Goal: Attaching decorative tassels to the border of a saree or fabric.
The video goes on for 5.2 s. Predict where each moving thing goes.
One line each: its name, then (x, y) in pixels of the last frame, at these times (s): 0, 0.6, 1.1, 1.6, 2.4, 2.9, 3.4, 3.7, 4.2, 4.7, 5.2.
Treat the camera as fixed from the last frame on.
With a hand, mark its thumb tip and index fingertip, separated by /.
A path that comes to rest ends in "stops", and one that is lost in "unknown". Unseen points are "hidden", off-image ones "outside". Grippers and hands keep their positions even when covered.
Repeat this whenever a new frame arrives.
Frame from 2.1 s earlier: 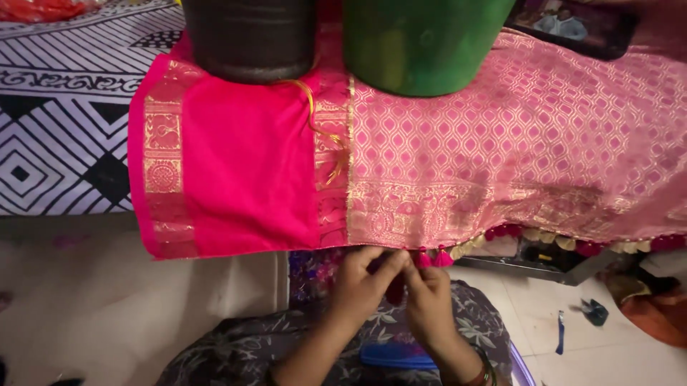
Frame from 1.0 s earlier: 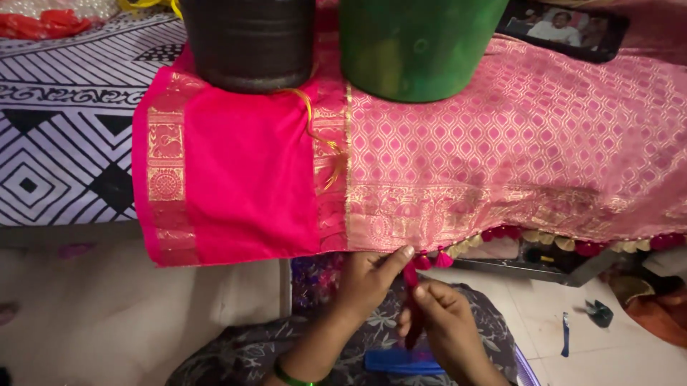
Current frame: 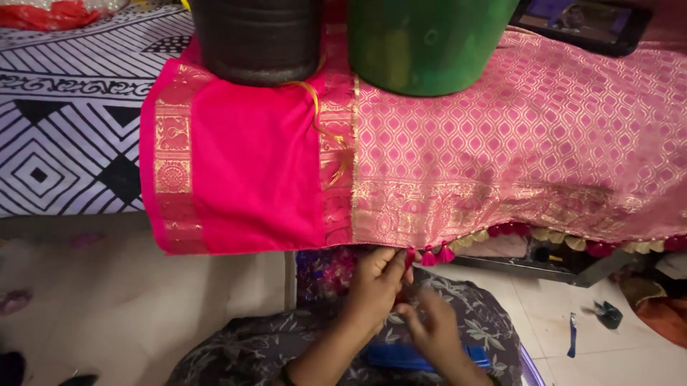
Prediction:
left hand: (402, 255)/(413, 264) (408, 245)/(412, 250) (397, 254)/(394, 251) (413, 247)/(419, 253) (413, 246)/(416, 243) (419, 250)/(418, 249) (421, 254)/(423, 249) (415, 252)/(422, 255) (404, 248)/(409, 254) stops
right hand: (400, 302)/(406, 294) (415, 255)/(405, 256) (410, 236)/(401, 243) (427, 270)/(424, 278) unknown

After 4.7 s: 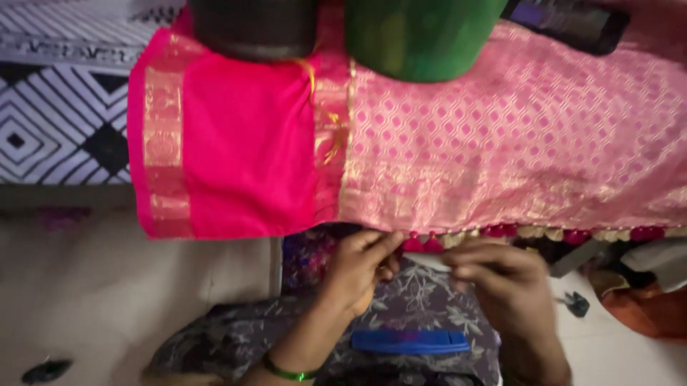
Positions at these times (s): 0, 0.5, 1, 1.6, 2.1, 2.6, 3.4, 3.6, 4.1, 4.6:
thin gold tying thread: hidden hidden (386, 262) hidden hidden hidden (374, 269) (393, 247) hidden hidden
left hand: (395, 238)/(400, 245) (395, 234)/(401, 244) (396, 232)/(400, 241) (402, 249)/(401, 259) (398, 242)/(399, 237) (388, 236)/(386, 231) (386, 244)/(387, 241) (384, 244)/(386, 241) (384, 246)/(379, 241) (385, 241)/(381, 237)
right hand: (469, 275)/(464, 262) (406, 293)/(399, 251) (397, 291)/(404, 257) (445, 254)/(430, 244) (420, 235)/(408, 225) (384, 233)/(372, 219) (408, 251)/(406, 241) (418, 255)/(409, 240) (401, 251)/(379, 232) (394, 247)/(388, 223)

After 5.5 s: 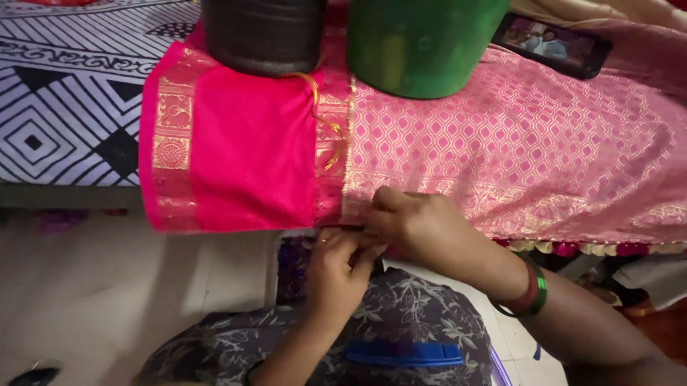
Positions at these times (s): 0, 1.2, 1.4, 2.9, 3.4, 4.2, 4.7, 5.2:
left hand: (376, 248)/(373, 243) (367, 232)/(372, 244) (386, 255)/(378, 250) (374, 251)/(368, 249) (393, 260)/(387, 255) (382, 254)/(379, 255) (385, 252)/(383, 250) (394, 268)/(391, 261)
right hand: (379, 244)/(366, 226) (396, 244)/(393, 247) (395, 245)/(393, 247) (389, 250)/(391, 249) (398, 253)/(399, 244) (396, 257)/(391, 242) (398, 251)/(393, 237) (406, 240)/(406, 233)

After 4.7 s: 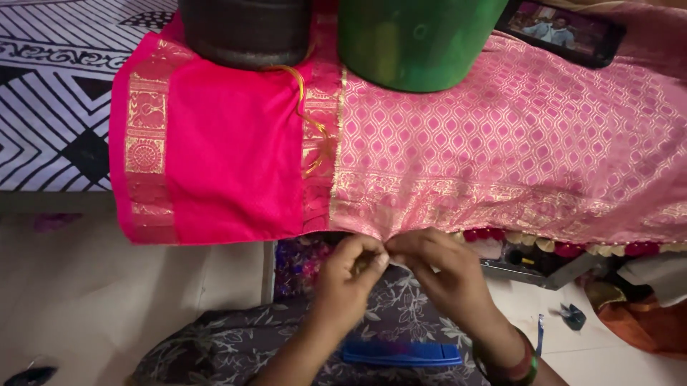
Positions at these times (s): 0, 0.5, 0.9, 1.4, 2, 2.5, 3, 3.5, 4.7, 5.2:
left hand: (386, 257)/(384, 255) (396, 274)/(393, 267) (394, 273)/(393, 260) (380, 257)/(378, 251) (391, 260)/(386, 254) (383, 254)/(377, 250) (385, 254)/(378, 248) (389, 258)/(383, 251) (387, 268)/(383, 269) (381, 262)/(379, 263)
right hand: (400, 258)/(395, 243) (409, 245)/(409, 237) (404, 257)/(404, 252) (411, 259)/(400, 248) (406, 278)/(398, 264) (398, 256)/(403, 234) (396, 252)/(391, 239) (417, 253)/(419, 243) (410, 320)/(408, 313) unknown

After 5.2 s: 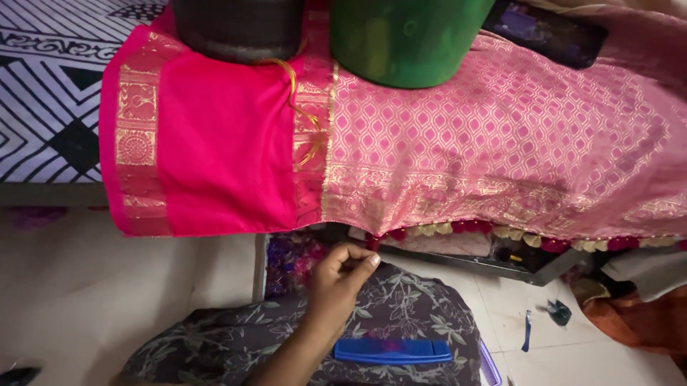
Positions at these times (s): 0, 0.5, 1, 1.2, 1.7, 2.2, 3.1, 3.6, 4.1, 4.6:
magenta thread bundle: (370, 247) (367, 250) (364, 253) (362, 255) (372, 247) (369, 260) (339, 262) (353, 301) (367, 254) (395, 259)
black-handled scissors: hidden (472, 371) (447, 306) (456, 314) (481, 281) (440, 246) (449, 349) hidden hidden hidden
left hand: (375, 261)/(373, 262) (376, 244)/(373, 245) (364, 240)/(359, 245) (364, 232)/(358, 231) (377, 229)/(382, 234) (375, 235)/(386, 240) (337, 259)/(345, 265) (340, 267)/(352, 272) (345, 284)/(340, 262) (312, 289)/(316, 282)

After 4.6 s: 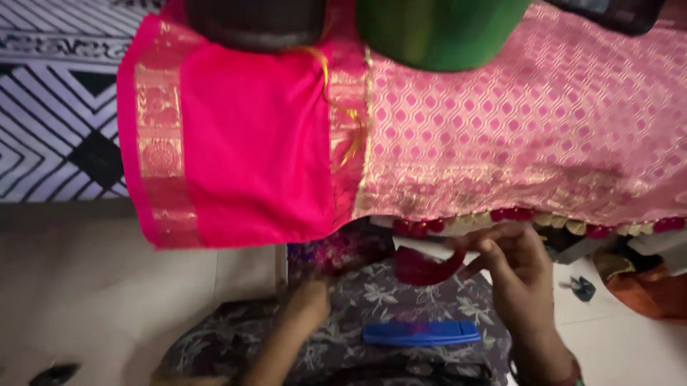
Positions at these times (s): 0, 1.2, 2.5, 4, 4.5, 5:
magenta thread bundle: (429, 268) (407, 301) outside hidden hidden hidden
blue comb: (421, 332) (421, 332) (421, 332) (554, 282) (520, 288) (496, 287)
pale gold thread bundle: outside outside (166, 380) (502, 272) (460, 304) (455, 307)
metal needle: hidden hidden outside (538, 352) hidden hidden
left hand: (331, 290)/(335, 282) (406, 219)/(419, 220) (246, 373)/(252, 361) (469, 291)/(468, 285) (409, 321)/(412, 326) (408, 326)/(408, 331)
right hand: (482, 244)/(482, 240) (418, 305)/(417, 297) (292, 367)/(289, 360) (548, 317)/(553, 323) (516, 329)/(518, 333) (515, 327)/(514, 317)

